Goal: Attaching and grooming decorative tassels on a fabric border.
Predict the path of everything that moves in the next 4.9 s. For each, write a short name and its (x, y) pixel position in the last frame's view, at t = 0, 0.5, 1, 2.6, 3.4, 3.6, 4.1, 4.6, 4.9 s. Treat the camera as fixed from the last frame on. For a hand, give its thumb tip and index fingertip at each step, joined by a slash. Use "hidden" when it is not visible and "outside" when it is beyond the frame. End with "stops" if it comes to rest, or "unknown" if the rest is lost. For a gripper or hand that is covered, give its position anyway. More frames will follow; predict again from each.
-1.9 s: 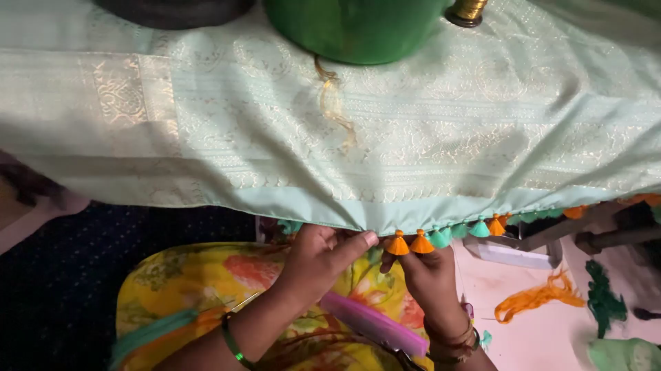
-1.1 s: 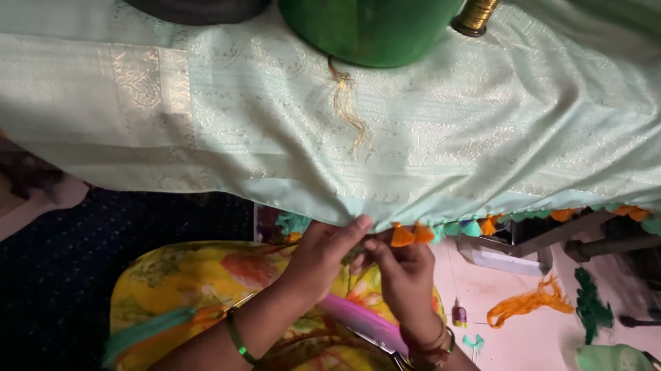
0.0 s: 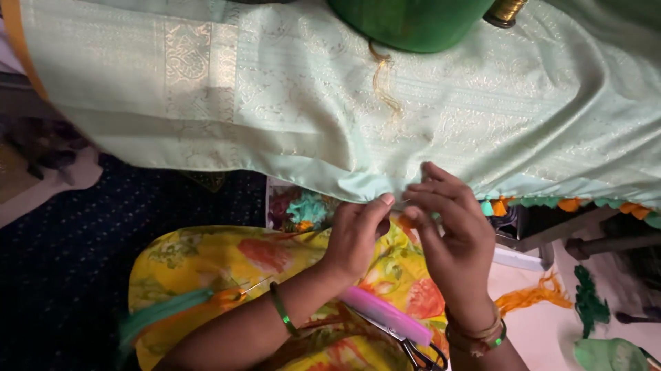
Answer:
pink comb: (386, 315) (386, 315) (386, 315) (386, 315) (386, 315) (386, 315) (376, 301) (456, 238) (470, 231)
teal thread bundle: (388, 225) (395, 221) (403, 217) (488, 261) (379, 213) (389, 222) (383, 226) (374, 238) (387, 239)
sewing needle: hidden (429, 215) (433, 199) hidden hidden hidden hidden hidden hidden
left hand: (385, 198)/(381, 221) (391, 202)/(402, 199) (396, 206)/(411, 208) (395, 202)/(406, 188) (367, 218)/(369, 215) (387, 201)/(387, 196) (398, 198)/(406, 194) (398, 200)/(393, 208) (399, 201)/(389, 213)
right hand: (410, 208)/(409, 195) (408, 208)/(417, 207) (451, 188)/(446, 192) outside/(652, 310) (393, 190)/(385, 205) (400, 205)/(390, 213) (383, 328)/(386, 292) (457, 249)/(438, 222) (460, 239)/(449, 217)

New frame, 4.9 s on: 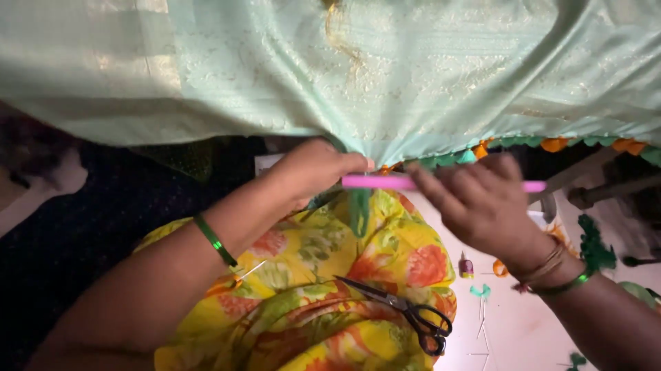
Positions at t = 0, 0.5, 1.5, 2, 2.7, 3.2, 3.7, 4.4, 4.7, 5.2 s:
pink comb: (434, 184) (435, 212) (425, 204) (373, 302) (385, 302) stops
teal thread bundle: (359, 206) (364, 196) (356, 196) (353, 197) (348, 197) (350, 207) (346, 199) (351, 209) stops
gold thread strand: hidden hidden hidden hidden hidden hidden hidden (358, 78) (386, 128) (418, 184)
left hand: (368, 166)/(361, 180) (369, 170)/(365, 175) (363, 171)/(360, 176) (367, 182)/(370, 186) (349, 200)/(360, 211) (368, 175)/(370, 175) (355, 177)/(351, 165) (367, 183)/(370, 177) (368, 185)/(371, 182) (350, 172)/(358, 177)
right hand: (428, 196)/(413, 173) (430, 221)/(403, 200) (430, 213)/(397, 195) (376, 297)/(372, 284) (387, 170)/(352, 184) (362, 195)/(363, 196) (366, 179)/(358, 187) (372, 83)/(380, 58) (412, 160)/(400, 164) (523, 233)/(512, 222)

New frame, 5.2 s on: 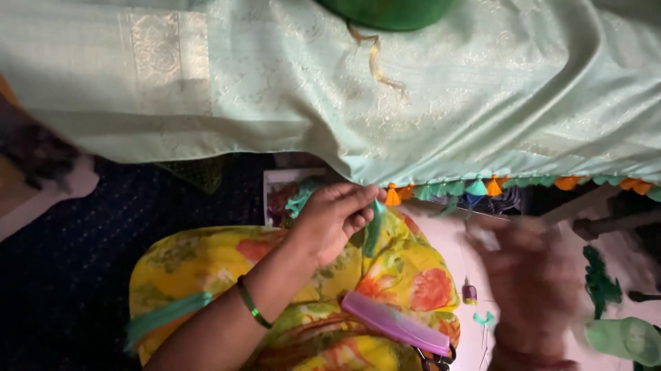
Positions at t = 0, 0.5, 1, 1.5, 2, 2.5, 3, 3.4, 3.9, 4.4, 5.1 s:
teal thread bundle: (373, 227) (363, 227) (352, 226) (341, 226) hidden hidden hidden hidden (377, 217) (389, 201) (389, 201)
gold thread strand: (439, 208) hidden hidden hidden hidden hidden hidden hidden (383, 191) (376, 185) (377, 182)
left hand: (369, 192)/(376, 197) (375, 193)/(383, 200) (378, 194)/(386, 201) (376, 203)/(371, 201) (355, 185)/(359, 176) (375, 198)/(375, 195) (371, 205)/(369, 200) (366, 198)/(370, 187) (376, 198)/(372, 191) (365, 180)/(358, 180) (367, 178)/(358, 184)
right hand: (549, 265)/(538, 253) (388, 247)/(375, 216) (385, 242)/(380, 213) (412, 191)/(396, 175) (356, 174)/(353, 162) (380, 200)/(379, 172) (402, 224)/(384, 208) (371, 196)/(351, 168) (396, 190)/(390, 190) (390, 189)/(388, 195) (388, 191)/(386, 193)

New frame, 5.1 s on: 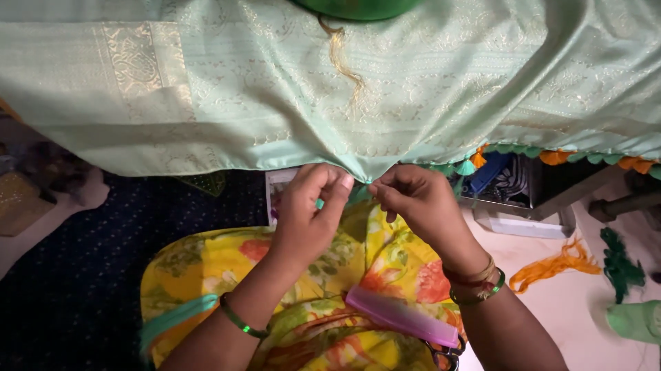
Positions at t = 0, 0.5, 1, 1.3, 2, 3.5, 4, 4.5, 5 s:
teal thread bundle: (359, 196) (359, 196) (358, 207) (358, 213) (357, 225) hidden (359, 218) stops
gold thread strand: (362, 183) (360, 185) hidden hidden hidden hidden (377, 199) (370, 199) hidden
left hand: (350, 181)/(341, 187) (347, 185)/(342, 178) (368, 210)/(364, 204) (373, 207)/(372, 200) (363, 203)/(359, 203) (374, 226)/(371, 218) (346, 211)/(361, 191) (350, 204)/(351, 197) (353, 192)/(352, 196)
right hand: (375, 191)/(374, 194) (373, 191)/(376, 193) (383, 197)/(376, 190) (401, 209)/(386, 197) (382, 202)/(366, 188) (389, 203)/(389, 199) (388, 213)/(388, 203) (393, 208)/(384, 198) (398, 207)/(383, 192)

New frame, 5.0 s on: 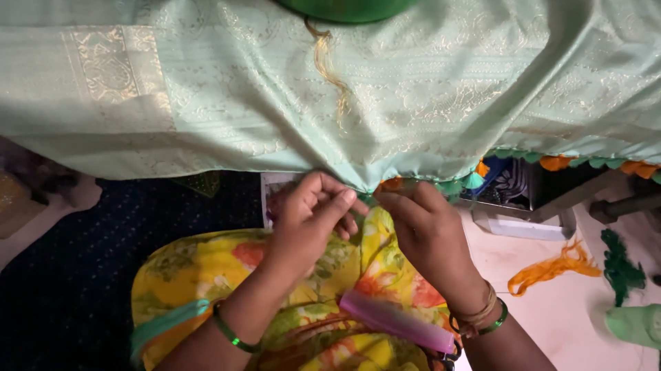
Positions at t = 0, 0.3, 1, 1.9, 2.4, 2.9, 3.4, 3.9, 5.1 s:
pink comb: (398, 321) (398, 321) (398, 321) (398, 321) (398, 321) (398, 311) (367, 268) (342, 290) (413, 260)
gold thread strand: hidden hidden hidden (357, 203) (359, 200) (361, 197) (353, 185) stops
left hand: (350, 195)/(349, 199) (366, 209)/(371, 198) (355, 208)/(348, 202) (340, 194)/(337, 195) (358, 218)/(355, 214) (348, 211)/(343, 201) (366, 293)/(364, 246) (377, 310)/(357, 312) (302, 222)/(293, 195)
right hand: (395, 211)/(381, 196) (394, 206)/(388, 198) (371, 205)/(365, 194) (389, 203)/(395, 204) (411, 283)/(408, 279) (416, 329)/(422, 305) (415, 298)/(407, 283) (366, 249)/(366, 222) (475, 250)/(473, 240)

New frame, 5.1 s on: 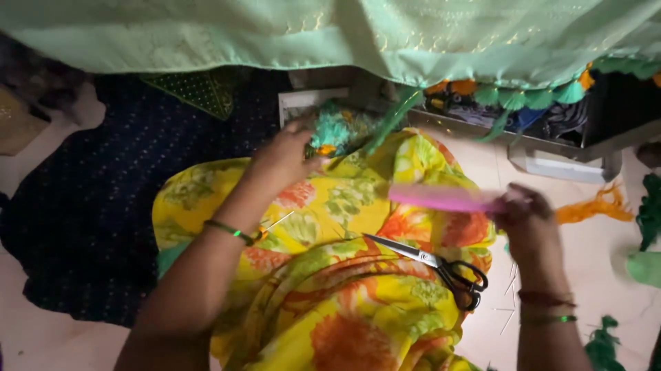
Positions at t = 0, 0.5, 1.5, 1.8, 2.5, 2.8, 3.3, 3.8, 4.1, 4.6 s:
pink comb: (450, 200) (455, 213) stops
black-handled scissors: (432, 260) (426, 258) (463, 254) (516, 213) (483, 208) (481, 192) (477, 194) (522, 184) (515, 157) (469, 127)
teal thread bundle: (391, 122) (391, 122) (407, 107) (395, 136) (385, 146) (395, 149) (382, 154) (390, 133) (398, 132) (399, 129)
gold thread strand: (406, 103) (406, 103) (432, 113) (420, 104) (412, 106) (406, 110) (403, 119) hidden hidden hidden
left hand: (325, 157)/(316, 127) (367, 103)/(363, 95) (404, 131)/(402, 130) (389, 113)/(383, 115) (393, 122)/(385, 126) (386, 126)/(380, 131) (381, 135)/(371, 139) (409, 104)/(407, 106) (401, 121)/(407, 123) (398, 128)/(411, 130)
right hand: (512, 196)/(510, 187) (435, 277)/(434, 257) (479, 296)/(471, 284) (543, 278)/(530, 258) (537, 276)/(507, 258) (516, 259)/(512, 247) (515, 259)/(517, 249) (536, 256)/(554, 225) (533, 225)/(555, 185) (493, 194)/(510, 138)

